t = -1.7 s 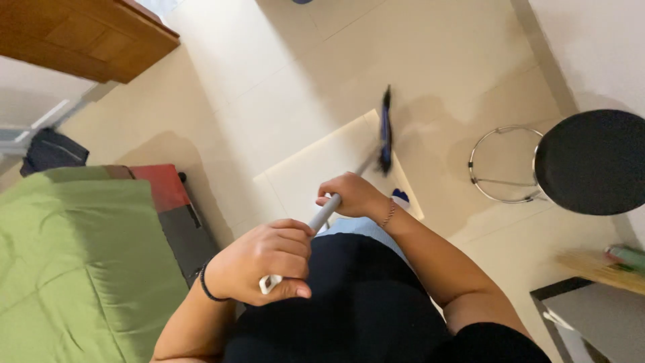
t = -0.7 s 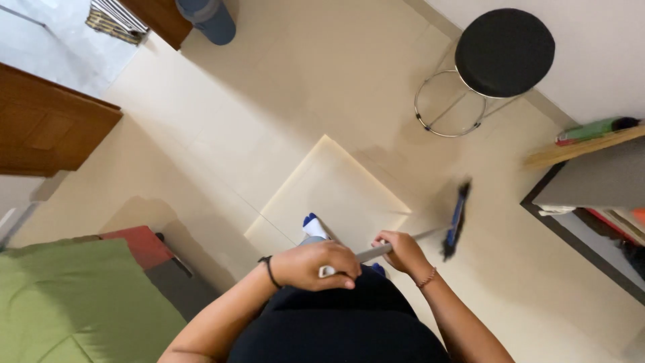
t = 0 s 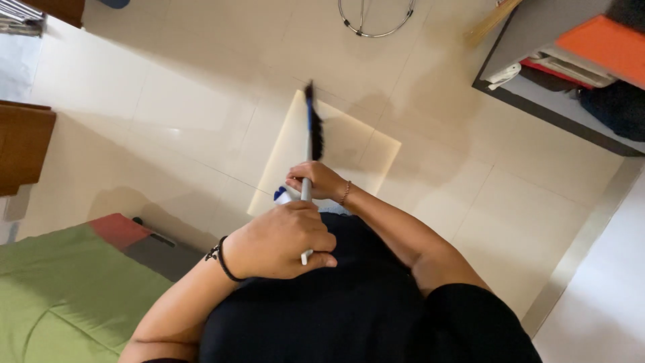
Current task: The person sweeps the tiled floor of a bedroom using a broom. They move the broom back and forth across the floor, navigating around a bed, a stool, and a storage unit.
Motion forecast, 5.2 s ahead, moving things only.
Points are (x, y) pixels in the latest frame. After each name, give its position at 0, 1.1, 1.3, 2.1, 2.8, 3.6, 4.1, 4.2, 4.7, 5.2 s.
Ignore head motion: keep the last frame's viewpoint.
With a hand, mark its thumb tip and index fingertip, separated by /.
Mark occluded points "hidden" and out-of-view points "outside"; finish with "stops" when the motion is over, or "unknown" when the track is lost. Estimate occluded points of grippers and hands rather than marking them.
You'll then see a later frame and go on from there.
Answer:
broom with grey handle and blue head: (306, 186) (166, 248) (204, 276) (304, 298) (333, 314) (354, 301) (350, 281) (382, 280) (449, 249) (536, 249)
left hand: (333, 260)/(315, 253) (137, 349)/(138, 340) (141, 352)/(144, 345) outside/(266, 359) outside (339, 356)/(333, 351) outside/(302, 354) (339, 337)/(334, 326) (478, 308)/(459, 299) (562, 330)/(546, 310)
right hand: (289, 183)/(293, 183) (192, 237)/(197, 233) (229, 254)/(233, 251) (311, 276)/(310, 272) (312, 287)/(313, 284) (344, 285)/(338, 273) (335, 250)/(337, 249) (369, 253)/(371, 252) (413, 230)/(417, 228) (485, 226)/(486, 230)

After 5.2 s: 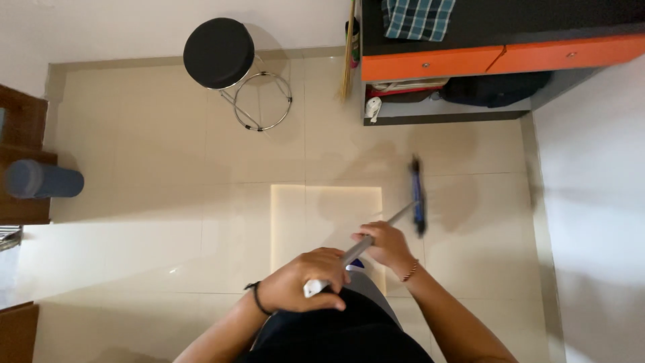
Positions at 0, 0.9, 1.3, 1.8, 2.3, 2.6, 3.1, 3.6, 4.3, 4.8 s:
broom with grey handle and blue head: (366, 242) (248, 233) (249, 221) (188, 184) (239, 112) (192, 159) (194, 222) (189, 266) (406, 229) (327, 241)
left hand: (346, 308)/(332, 296) (211, 281)/(199, 276) (204, 257)/(204, 255) (146, 221)/(137, 225) (215, 120)/(215, 124) (158, 151)/(156, 160) (147, 262)/(146, 266) (165, 326)/(158, 318) (391, 258)/(385, 255) (372, 318)/(342, 310)
right hand: (352, 239)/(361, 241) (252, 242)/(260, 242) (261, 222)/(272, 224) (206, 200)/(219, 197) (253, 131)/(258, 129) (208, 185)/(219, 183) (216, 233)/(228, 229) (208, 286)/(219, 275) (398, 232)/(410, 231) (317, 253)/(331, 248)

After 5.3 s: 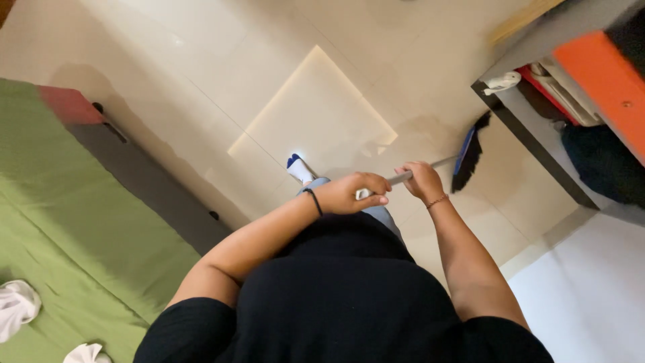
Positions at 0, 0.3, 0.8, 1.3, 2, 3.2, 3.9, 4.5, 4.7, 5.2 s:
broom with grey handle and blue head: (406, 176) (284, 125) (272, 108) (248, 14) (203, 57) (210, 106) (195, 97) (134, 205) (165, 194) (111, 217)
left hand: (383, 203)/(382, 199) (263, 174)/(257, 172) (223, 154)/(218, 150) outside (185, 62)/(198, 79) (225, 108)/(234, 117) (188, 89)/(199, 99) (79, 192)/(98, 216) (130, 199)/(143, 217) (48, 227)/(64, 253)
right hand: (396, 170)/(405, 176) (283, 122)/(294, 127) (284, 114)/(300, 114) (280, 57)/(283, 56) (234, 82)/(237, 74) (233, 121)/(231, 115) (226, 107)/(226, 106) (218, 197)/(218, 201) (210, 184)/(210, 191) (173, 208)/(171, 213)

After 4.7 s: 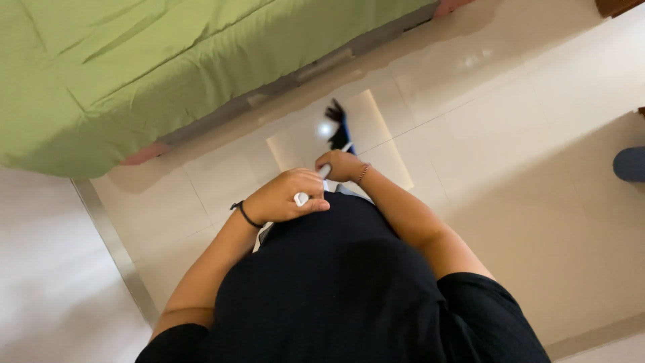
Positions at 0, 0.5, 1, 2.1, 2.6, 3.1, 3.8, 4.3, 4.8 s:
broom with grey handle and blue head: (326, 169) (320, 134) (419, 66) outside (486, 60) outside (619, 63) outside outside
left hand: (327, 209)/(307, 201) (325, 177)/(296, 167) (435, 79)/(413, 77) outside outside/(512, 13) outside outside outside outside
right hand: (322, 179)/(316, 172) (310, 150)/(307, 144) (391, 92)/(393, 90) (487, 8)/(492, 12) (452, 86)/(453, 89) outside/(543, 3) (527, 78)/(528, 79) outside outside

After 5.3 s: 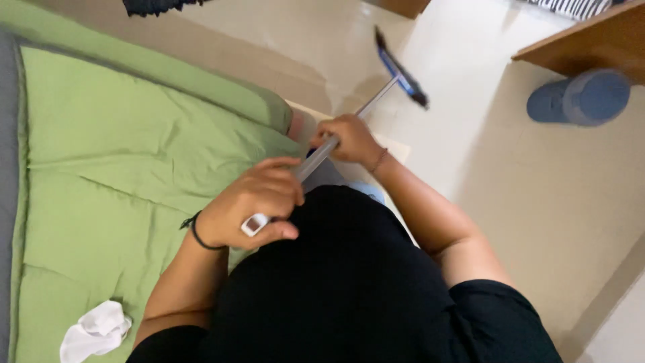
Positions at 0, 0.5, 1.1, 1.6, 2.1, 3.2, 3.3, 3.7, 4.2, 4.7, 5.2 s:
broom with grey handle and blue head: (332, 143) (328, 111) (298, 5) outside outside outside outside (480, 44) outside (505, 28) outside
left hand: (301, 228)/(271, 214) (298, 142)/(284, 144) (318, 28)/(287, 25) outside outside outside outside outside outside outside outside
right hand: (311, 141)/(322, 140) (323, 116)/(331, 118) (287, 46)/(292, 41) (376, 38)/(376, 34) outside outside outside (447, 59)/(444, 71) outside (470, 45)/(466, 61) outside

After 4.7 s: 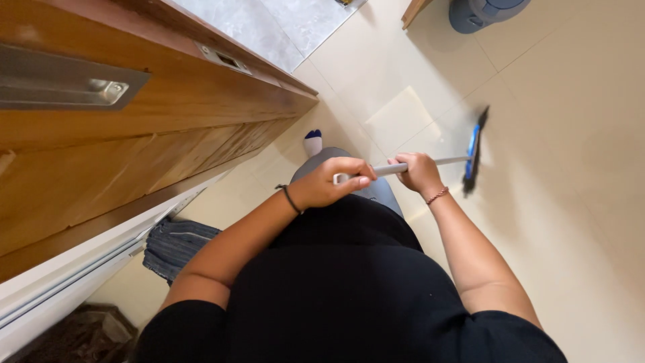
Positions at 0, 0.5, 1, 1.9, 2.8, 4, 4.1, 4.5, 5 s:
broom with grey handle and blue head: (402, 167) (323, 127) (350, 152) (422, 234) (477, 314) (611, 290) (622, 307) (636, 317) outside
left hand: (368, 185)/(370, 184) (347, 216)/(333, 203) (309, 190)/(305, 187) (382, 269)/(374, 261) outside (626, 348)/(625, 325) (626, 343)/(626, 330) outside outside
right hand: (390, 160)/(400, 168) (303, 127)/(318, 127) (336, 148)/(349, 154) (403, 213)/(405, 214) (437, 263)/(435, 262) (554, 243)/(552, 252) (573, 266)/(573, 273) (579, 271)/(576, 281) (594, 285)/(596, 278)

